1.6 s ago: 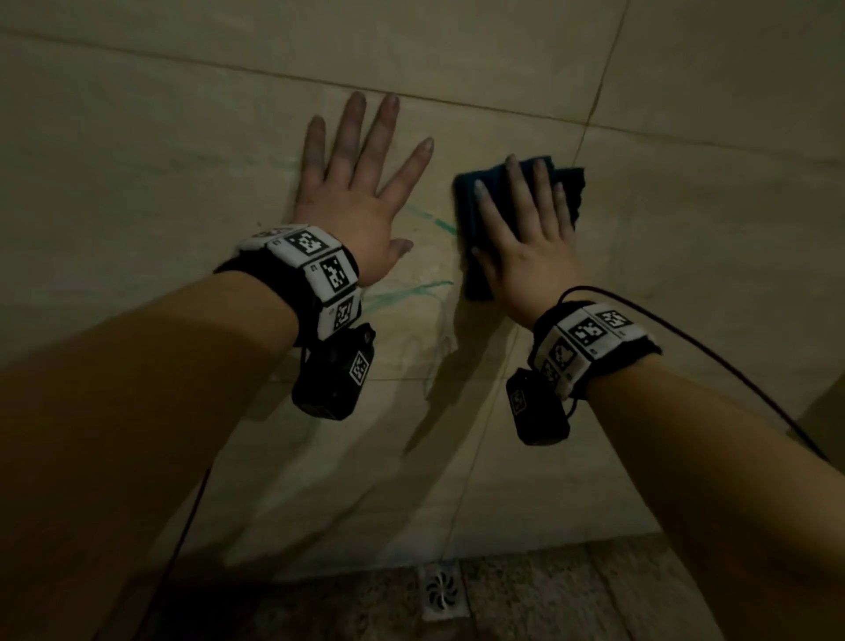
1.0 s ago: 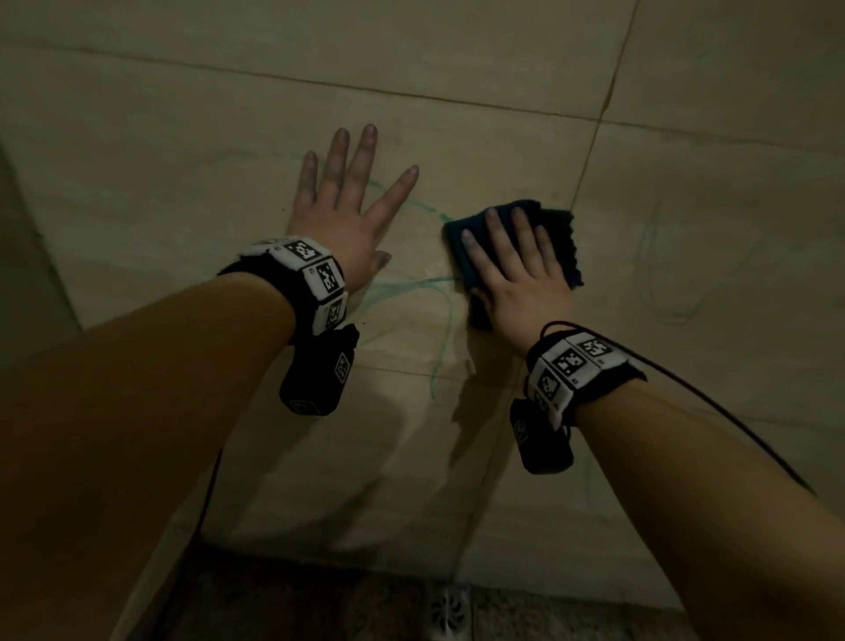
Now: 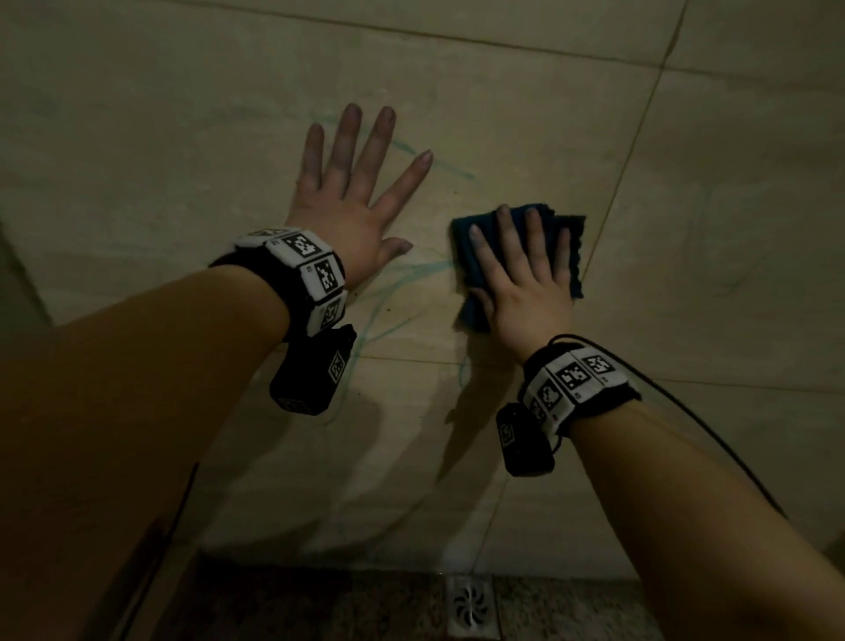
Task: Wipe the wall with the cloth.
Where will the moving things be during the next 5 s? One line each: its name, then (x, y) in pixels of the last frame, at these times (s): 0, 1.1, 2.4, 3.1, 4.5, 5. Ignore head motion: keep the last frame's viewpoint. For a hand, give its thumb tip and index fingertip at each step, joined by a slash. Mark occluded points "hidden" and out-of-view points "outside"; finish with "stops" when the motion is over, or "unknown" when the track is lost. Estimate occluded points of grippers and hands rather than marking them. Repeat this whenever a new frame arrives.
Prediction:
dark blue cloth: (515, 259) (509, 286) (534, 256) (540, 284) (492, 188) (459, 236)
left hand: (415, 235)/(420, 138) (424, 247)/(414, 145) (441, 272)/(437, 174) (484, 247)/(498, 224) (482, 240)/(532, 166) (441, 285)/(485, 222)
right hand: (474, 280)/(479, 220) (501, 308)/(502, 290) (520, 290)/(527, 235) (583, 247)/(581, 226) (578, 158)/(621, 81) (554, 197)/(597, 125)

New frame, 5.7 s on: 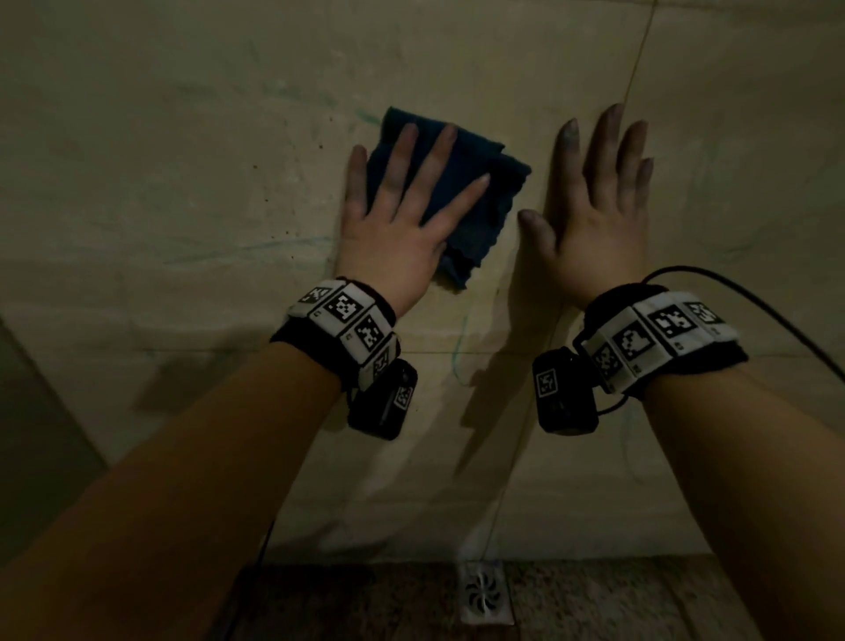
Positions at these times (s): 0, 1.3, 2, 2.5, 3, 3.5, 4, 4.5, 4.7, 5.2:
dark blue cloth: (446, 192) (415, 249) (396, 163) (361, 226) (327, 202) (289, 195) (253, 135) (267, 203) (262, 237) (217, 100)
left hand: (445, 240)/(486, 167) (416, 288)/(437, 229) (384, 206)/(405, 135) (345, 266)/(372, 203) (323, 247)/(338, 179) (283, 234)/(296, 167) (253, 179)/(253, 99) (268, 247)/(270, 179) (262, 271)/(270, 206) (215, 134)/(203, 40)
right hand: (524, 207)/(573, 126) (526, 211)/(573, 149) (524, 214)/(574, 148) (435, 181)/(466, 83) (413, 178)/(449, 87) (384, 199)/(402, 102) (383, 201)/(405, 102) (354, 194)/(360, 88) (334, 201)/(331, 102) (334, 202)/(327, 108)

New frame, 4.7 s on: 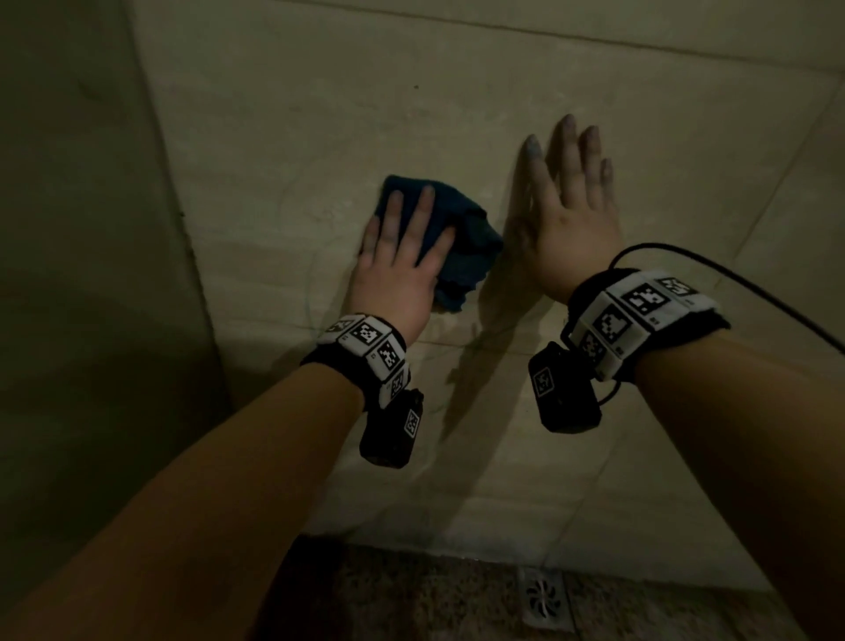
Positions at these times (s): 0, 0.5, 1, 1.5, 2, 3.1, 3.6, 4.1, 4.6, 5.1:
dark blue cloth: (438, 241) (441, 125) (401, 253) (377, 174) (359, 240) (296, 161) (298, 236) (241, 69) (316, 0) (331, 215)
left hand: (433, 270)/(450, 215) (432, 153)/(443, 78) (391, 277)/(404, 228) (370, 203)/(373, 141) (348, 258)/(361, 201) (282, 191)/(285, 120) (275, 260)/(294, 207) (229, 118)/(230, 32) (296, 56)/outside (316, 240)/(334, 191)
right hand: (517, 216)/(536, 134) (516, 218)/(530, 138) (479, 224)/(504, 140) (431, 208)/(446, 119) (410, 225)/(415, 142) (397, 223)/(391, 142) (376, 235)/(374, 151) (381, 230)/(374, 152) (416, 203)/(404, 126) (404, 242)/(383, 168)

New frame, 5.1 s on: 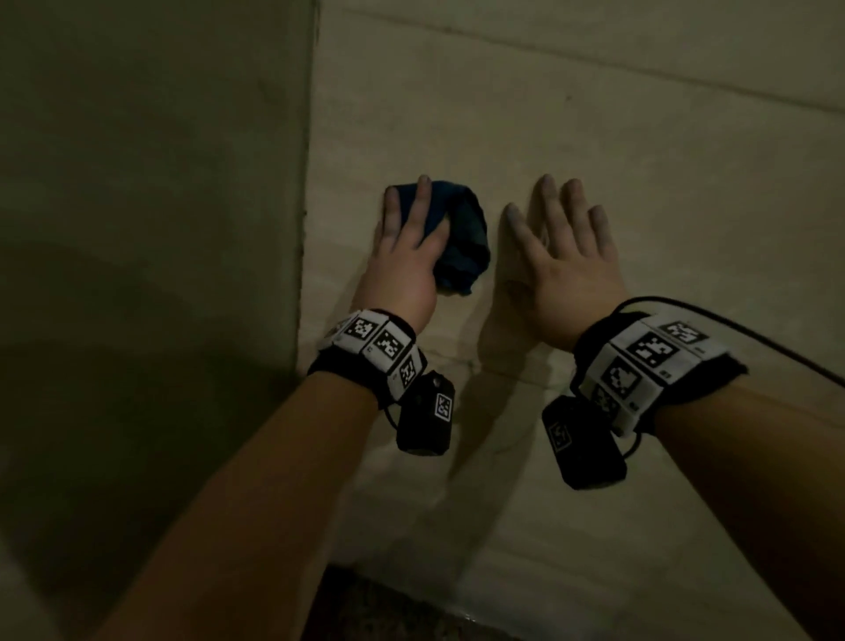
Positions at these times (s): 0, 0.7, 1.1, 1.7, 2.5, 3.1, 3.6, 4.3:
dark blue cloth: (441, 234) (391, 336) (372, 321) (370, 367) (442, 393) (475, 358) (525, 401) (563, 368)
left hand: (422, 256)/(449, 212) (377, 361)/(395, 331) (353, 343)/(375, 304) (361, 392)/(379, 372) (434, 426)/(452, 394) (469, 383)/(492, 346) (524, 431)/(539, 399) (551, 405)/(575, 372)
right hand: (512, 270)/(508, 195) (466, 313)/(465, 250) (463, 318)/(462, 255) (465, 382)/(448, 326) (511, 385)/(512, 331) (596, 345)/(616, 282) (628, 360)/(628, 303) (678, 365)/(674, 308)

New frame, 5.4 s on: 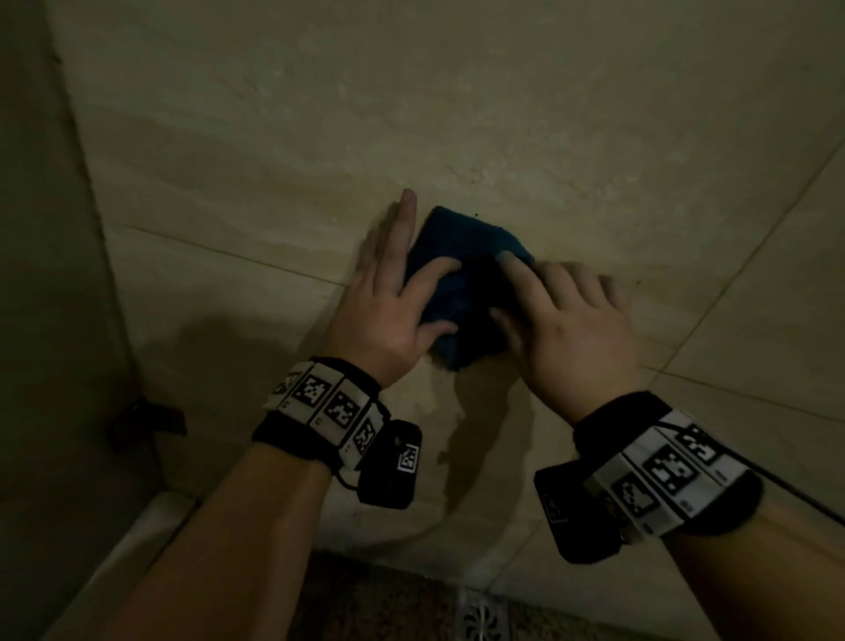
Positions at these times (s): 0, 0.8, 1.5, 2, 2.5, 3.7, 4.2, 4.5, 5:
dark blue cloth: (469, 283) (456, 288) (484, 284) (526, 295) (532, 317) (526, 299) (512, 164) (510, 245) (559, 284)
left hand: (450, 318)/(450, 260) (380, 294)/(415, 271) (419, 234)/(420, 155) (438, 241)/(419, 160) (464, 265)/(421, 163) (428, 263)/(384, 100) (423, 252)/(351, 96) (422, 257)/(353, 96) (480, 258)/(466, 108)
right hand: (495, 305)/(510, 256) (465, 317)/(463, 274) (481, 321)/(484, 262) (483, 302)/(514, 261) (493, 331)/(520, 284) (504, 315)/(487, 263) (469, 181)/(484, 104) (476, 282)/(466, 206) (547, 316)/(552, 247)

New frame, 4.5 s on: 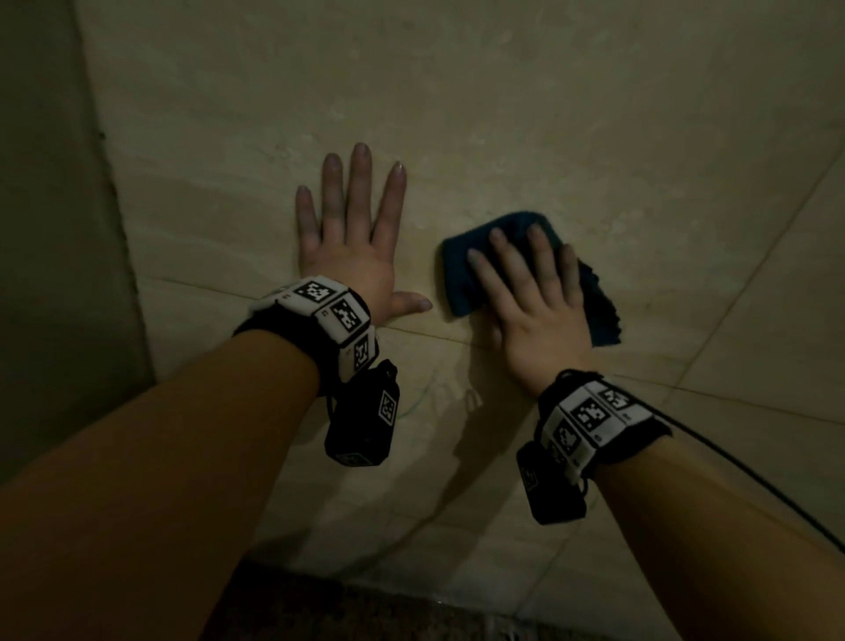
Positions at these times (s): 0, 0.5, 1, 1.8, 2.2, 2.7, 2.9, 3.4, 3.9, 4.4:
dark blue cloth: (524, 278) (573, 311) (618, 295) (661, 285) (640, 349) (686, 322) (685, 330) (687, 337) (628, 390) (584, 441)
left hand: (441, 293)/(376, 156) (496, 291)/(479, 160) (502, 291)/(490, 164) (541, 276)/(570, 170) (575, 315)/(643, 198) (578, 319)/(646, 197) (578, 321)/(642, 200) (539, 372)/(574, 277) (514, 405)/(529, 334) (491, 442)/(512, 376)
right hand: (493, 312)/(481, 245) (562, 341)/(565, 278) (592, 337)/(620, 263) (621, 322)/(666, 248) (614, 377)/(649, 313) (651, 354)/(695, 299) (648, 357)/(698, 303) (639, 352)/(691, 314) (596, 410)/(620, 367) (564, 465)/(573, 409)

